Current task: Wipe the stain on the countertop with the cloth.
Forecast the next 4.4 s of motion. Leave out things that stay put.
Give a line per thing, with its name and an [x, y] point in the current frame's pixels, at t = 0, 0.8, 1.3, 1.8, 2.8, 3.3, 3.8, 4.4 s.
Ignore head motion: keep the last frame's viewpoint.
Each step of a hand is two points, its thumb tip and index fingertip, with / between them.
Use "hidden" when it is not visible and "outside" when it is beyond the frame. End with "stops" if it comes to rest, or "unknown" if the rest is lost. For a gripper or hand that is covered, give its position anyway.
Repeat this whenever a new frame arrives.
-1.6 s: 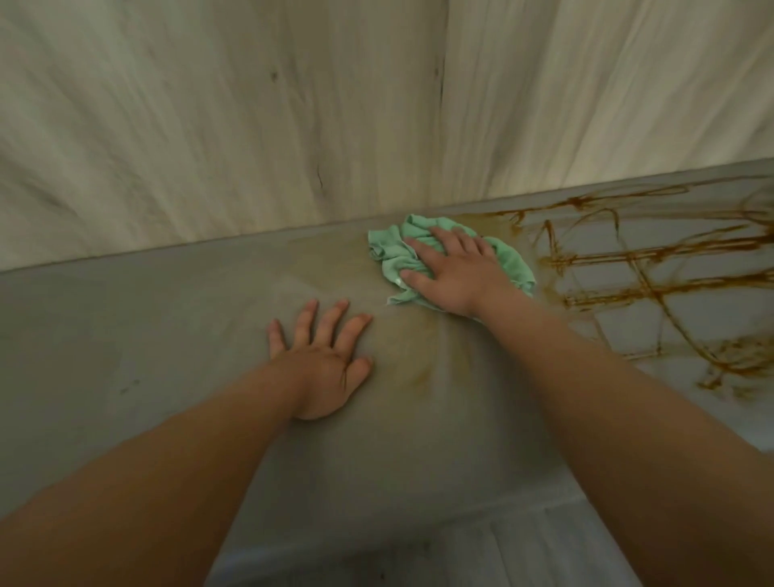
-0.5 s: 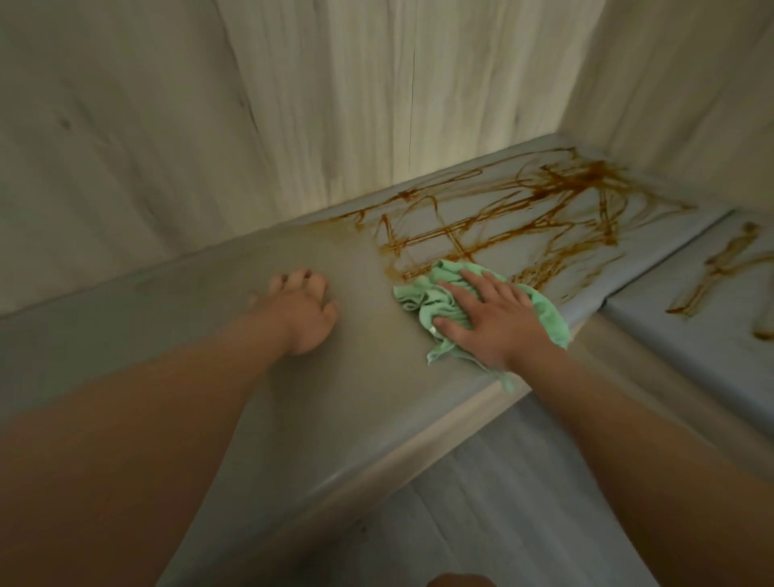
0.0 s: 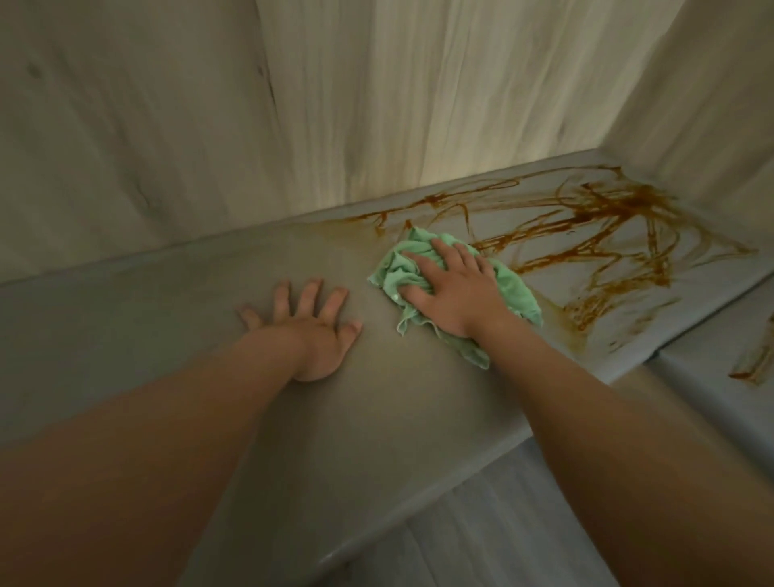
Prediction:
green cloth: [450, 286] [379, 238] [433, 279] [491, 376] [497, 227] [466, 209] [539, 285] [546, 353]
left hand: [359, 316]/[342, 284] [358, 319]/[341, 286] [359, 319]/[341, 286] [372, 310]/[354, 283] [439, 311]/[422, 276] [440, 312]/[424, 276] [439, 313]/[421, 280] [453, 325]/[441, 298]
right hand: [404, 283]/[411, 249] [338, 241]/[347, 217] [386, 281]/[396, 247] [460, 386]/[448, 334] [465, 219]/[475, 200] [421, 202]/[439, 186] [493, 280]/[504, 249] [495, 351]/[501, 303]

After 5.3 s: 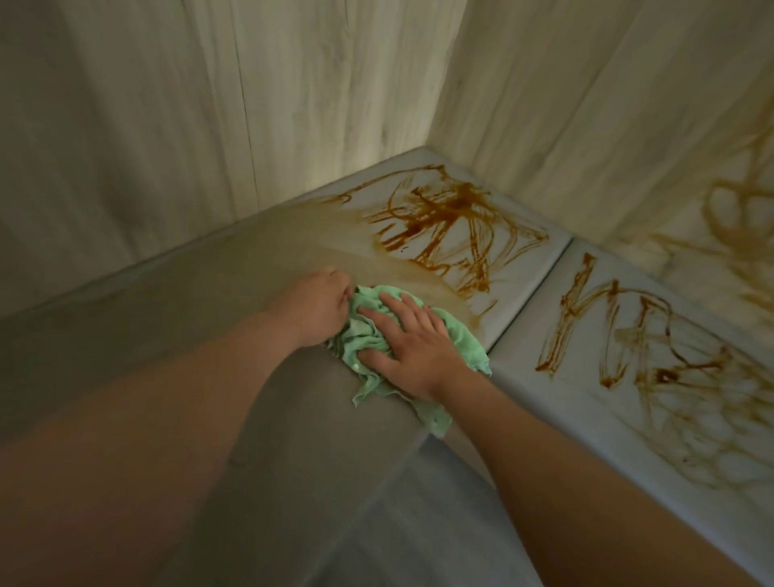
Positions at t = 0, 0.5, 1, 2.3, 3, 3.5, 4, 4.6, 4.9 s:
green cloth: [399, 345] [412, 349] [456, 238] [464, 258] [393, 216] [344, 215] [385, 239] [493, 259] [511, 236]
left hand: [346, 293]/[346, 297] [388, 313]/[375, 263] [405, 180]/[404, 183] [391, 293]/[345, 263] [359, 302]/[302, 247] [355, 305]/[301, 250] [356, 304]/[302, 252] [416, 264]/[374, 259] [412, 277]/[365, 238]
right hand: [363, 350]/[363, 307] [446, 312]/[447, 281] [529, 233]/[527, 223] [441, 256]/[458, 229] [374, 210]/[382, 184] [319, 208]/[322, 187] [369, 249]/[359, 218] [476, 256]/[477, 226] [493, 222]/[511, 205]

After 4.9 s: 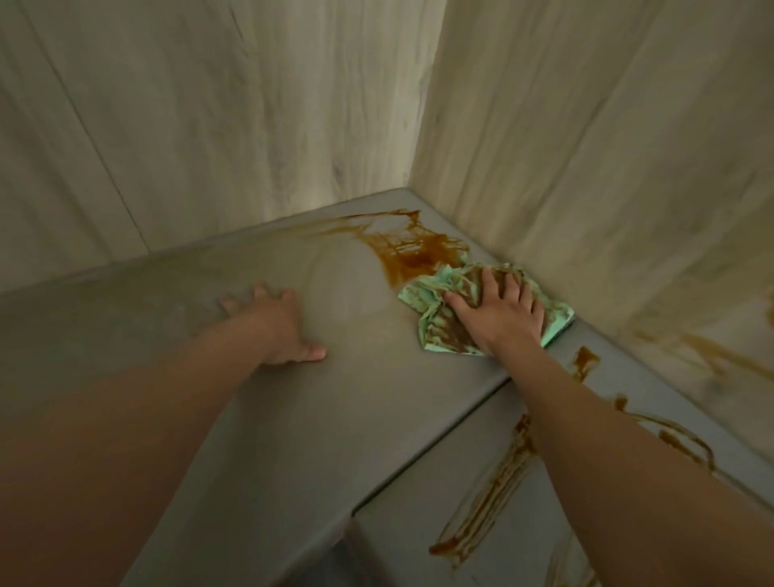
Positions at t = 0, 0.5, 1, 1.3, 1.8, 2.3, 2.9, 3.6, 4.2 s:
green cloth: [478, 310] [428, 275] [391, 316] [431, 267] [392, 263] [350, 247] [379, 276] [325, 348] outside
left hand: [324, 353]/[281, 293] [326, 351]/[286, 285] [327, 351]/[285, 285] [326, 353]/[284, 285] [326, 354]/[284, 286] [324, 353]/[286, 284] [329, 354]/[284, 286] [13, 420]/[16, 404] unknown
right hand: [447, 291]/[487, 268] [398, 255]/[421, 233] [353, 286]/[365, 258] [407, 244]/[424, 223] [368, 241]/[374, 221] [317, 237]/[320, 212] [344, 256]/[367, 237] [275, 331]/[306, 295] outside

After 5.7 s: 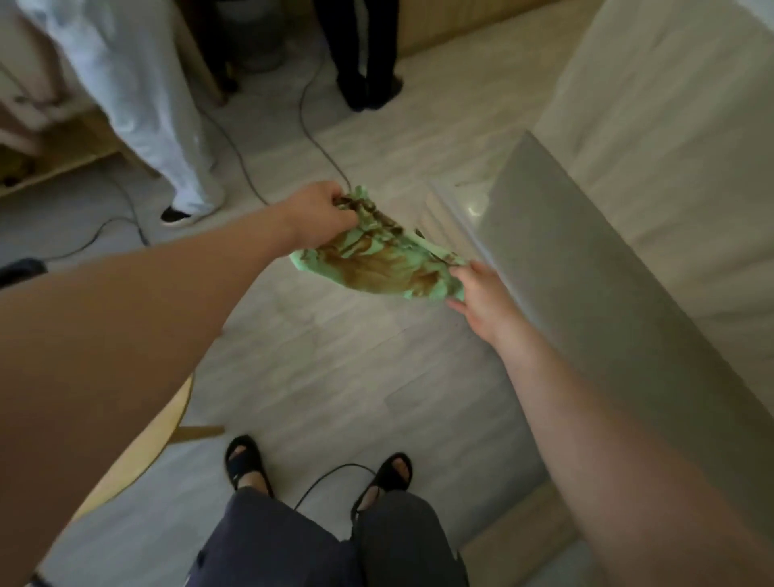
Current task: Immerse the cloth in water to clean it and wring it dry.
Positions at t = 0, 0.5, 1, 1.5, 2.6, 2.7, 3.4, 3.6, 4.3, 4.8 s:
green cloth: [377, 254] outside outside outside outside outside outside outside outside outside
left hand: [356, 216]/[348, 216] outside outside outside outside outside outside [7, 319]/[1, 327] outside outside
right hand: [451, 272]/[444, 270] [57, 262]/[67, 273] outside [6, 337]/[25, 325] outside outside/[24, 315] outside outside outside/[1, 342] outside

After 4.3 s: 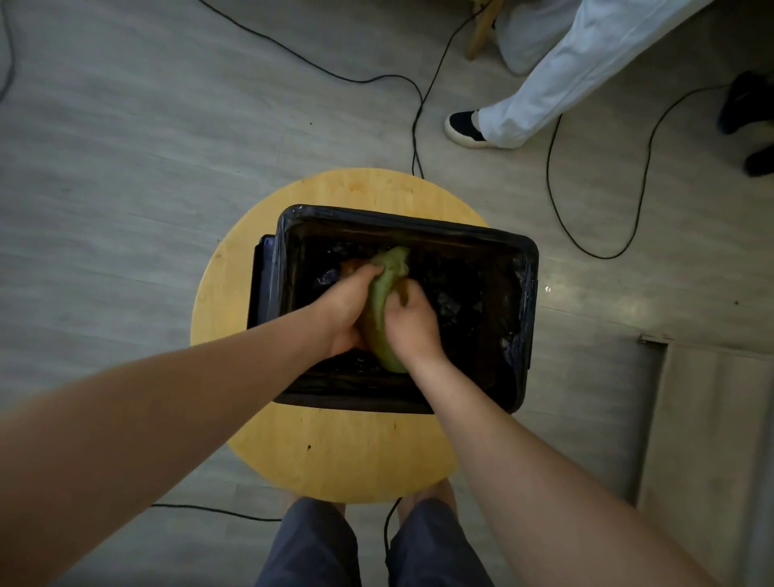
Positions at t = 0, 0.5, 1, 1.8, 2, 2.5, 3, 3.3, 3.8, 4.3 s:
green cloth: [385, 305] [373, 316] [372, 305] [386, 303] [375, 303] [380, 297] [361, 294] [379, 274] [384, 300] [382, 291]
left hand: [384, 270]/[401, 284] [375, 311]/[391, 310] [364, 265]/[380, 278] [366, 288]/[373, 288] [366, 277]/[394, 294] [366, 283]/[392, 289] [351, 264]/[378, 280] [369, 266]/[396, 280] [373, 283]/[393, 290] [375, 292]/[394, 288]
right hand: [394, 288]/[386, 285] [382, 273]/[385, 294] [391, 286]/[384, 295] [423, 278]/[433, 286] [380, 290]/[369, 305] [394, 269]/[401, 275] [360, 284]/[346, 302] [367, 276]/[356, 266] [405, 281]/[412, 294] [383, 282]/[384, 312]

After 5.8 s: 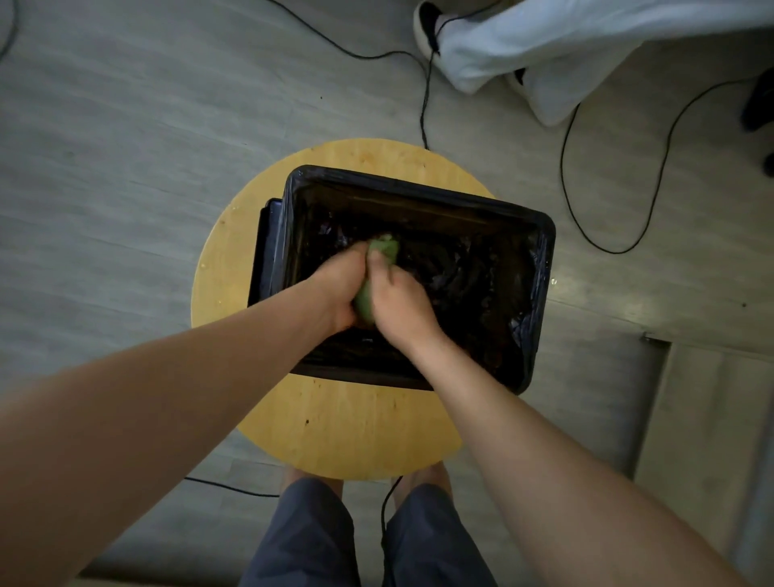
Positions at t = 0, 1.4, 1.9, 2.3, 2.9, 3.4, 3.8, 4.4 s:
green cloth: [375, 274] [401, 288] [413, 280] [405, 271] [403, 294] [405, 297] [414, 280] [410, 310]
left hand: [377, 252]/[392, 267] [404, 235]/[420, 264] [401, 244]/[427, 265] [408, 215]/[438, 262] [411, 339]/[409, 315] [391, 288]/[399, 268] [422, 320]/[411, 311] [403, 348]/[374, 337]
right hand: [377, 247]/[361, 280] [425, 244]/[410, 245] [446, 240]/[409, 254] [435, 238]/[431, 238] [415, 295]/[424, 276] [399, 322]/[409, 319] [422, 307]/[419, 231] [431, 322]/[440, 313]

